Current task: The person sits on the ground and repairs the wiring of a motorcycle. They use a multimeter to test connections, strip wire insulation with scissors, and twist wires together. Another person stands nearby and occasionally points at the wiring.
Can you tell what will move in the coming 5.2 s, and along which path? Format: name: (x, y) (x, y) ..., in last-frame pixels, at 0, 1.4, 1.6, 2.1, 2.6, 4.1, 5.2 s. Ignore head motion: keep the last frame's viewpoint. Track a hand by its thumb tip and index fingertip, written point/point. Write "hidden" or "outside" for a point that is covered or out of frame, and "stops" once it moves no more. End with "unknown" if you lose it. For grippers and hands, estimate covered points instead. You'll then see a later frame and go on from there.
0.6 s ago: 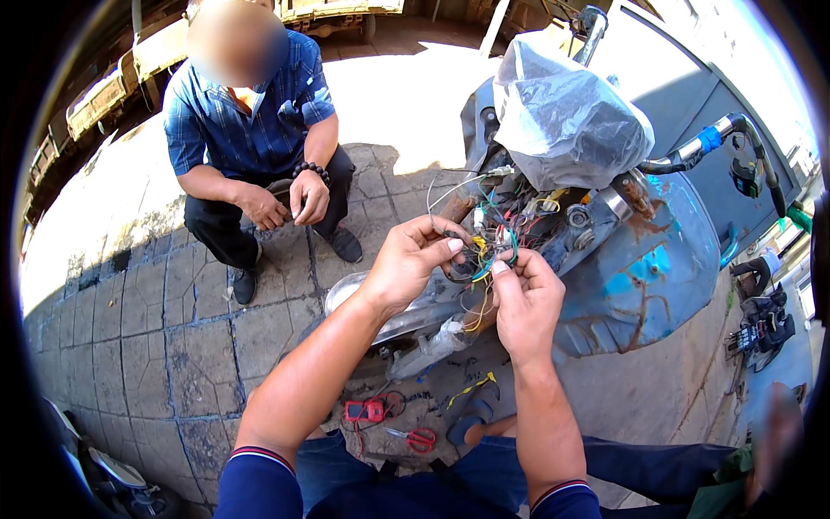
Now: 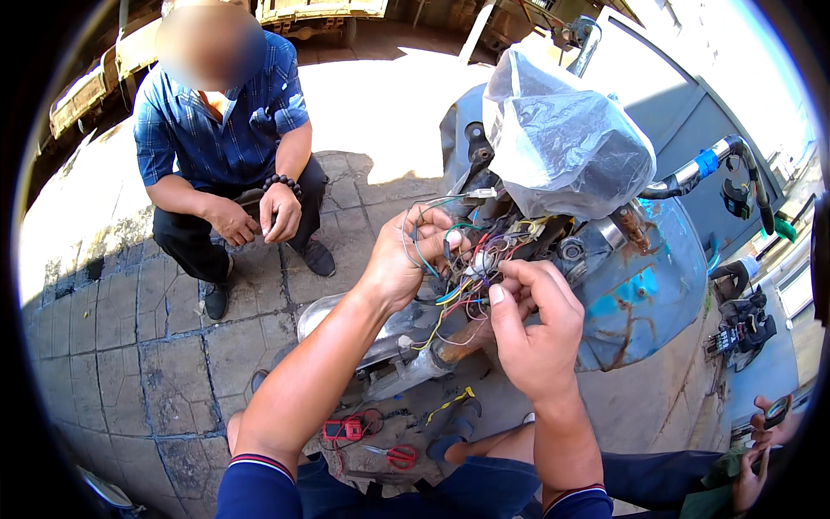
left hand: (460, 234)/(446, 224) (469, 217)/(459, 204) (471, 221)/(463, 212) (433, 207)/(460, 232) (465, 248)/(468, 234) (460, 243)/(466, 230) (458, 240)/(477, 222)
right hand: (497, 293)/(503, 269) (475, 231)/(487, 237) (483, 233)/(493, 237) (493, 236)/(494, 235) (490, 245)/(492, 244) (485, 258)/(488, 229) (486, 229)/(487, 222)

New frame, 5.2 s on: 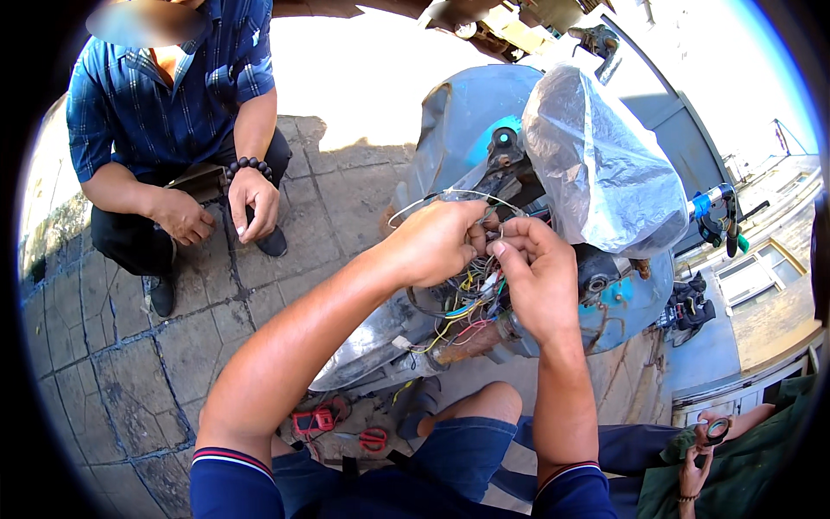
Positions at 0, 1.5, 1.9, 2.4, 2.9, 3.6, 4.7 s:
left hand: (464, 247)/(483, 227) (473, 250)/(474, 234) (478, 247)/(480, 238) (469, 213)/(468, 216) (482, 212)/(483, 208) (477, 261)/(483, 255) (461, 270)/(466, 264)
right hand: (502, 242)/(501, 234) (501, 266)/(501, 260) (494, 258)/(503, 255) (489, 268)/(499, 273) (506, 258)/(509, 258) (501, 252)/(504, 244) (504, 222)/(507, 191)

